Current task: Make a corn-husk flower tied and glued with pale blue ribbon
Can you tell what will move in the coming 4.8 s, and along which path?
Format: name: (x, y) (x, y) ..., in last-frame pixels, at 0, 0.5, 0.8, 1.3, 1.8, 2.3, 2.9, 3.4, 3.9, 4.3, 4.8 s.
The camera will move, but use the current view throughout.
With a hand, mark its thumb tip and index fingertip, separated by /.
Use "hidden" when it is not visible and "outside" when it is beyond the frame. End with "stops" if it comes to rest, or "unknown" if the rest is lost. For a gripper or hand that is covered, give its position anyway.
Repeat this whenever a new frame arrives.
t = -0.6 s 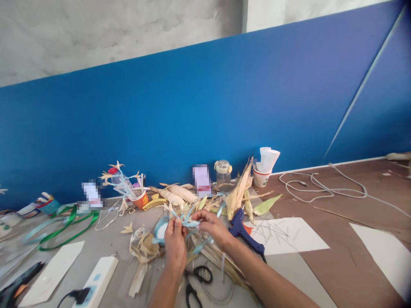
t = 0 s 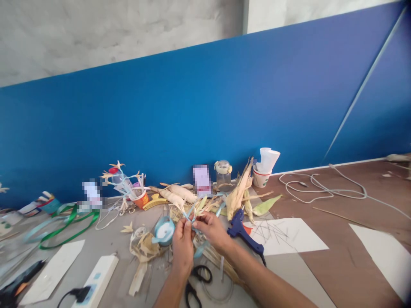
corn-husk flower with pale blue ribbon: (190, 220) (191, 220) (190, 219) (191, 220) (184, 219) stops
blue hot glue gun: (239, 228) (239, 228) (239, 228) (239, 228) (239, 228) (239, 227) (254, 215) (211, 224) (210, 229) stops
left hand: (191, 220)/(193, 221) (192, 220)/(193, 223) (192, 221)/(193, 220) (194, 220)/(192, 220) (186, 217)/(182, 221) (187, 218)/(184, 220) (186, 219)/(183, 221) stops
right hand: (192, 223)/(192, 220) (193, 220)/(195, 222) (195, 220)/(196, 223) (197, 220)/(200, 224) (216, 197)/(213, 196) (249, 243)/(248, 231) (262, 238)/(246, 217) (204, 244)/(203, 232) (205, 239)/(207, 234) stops

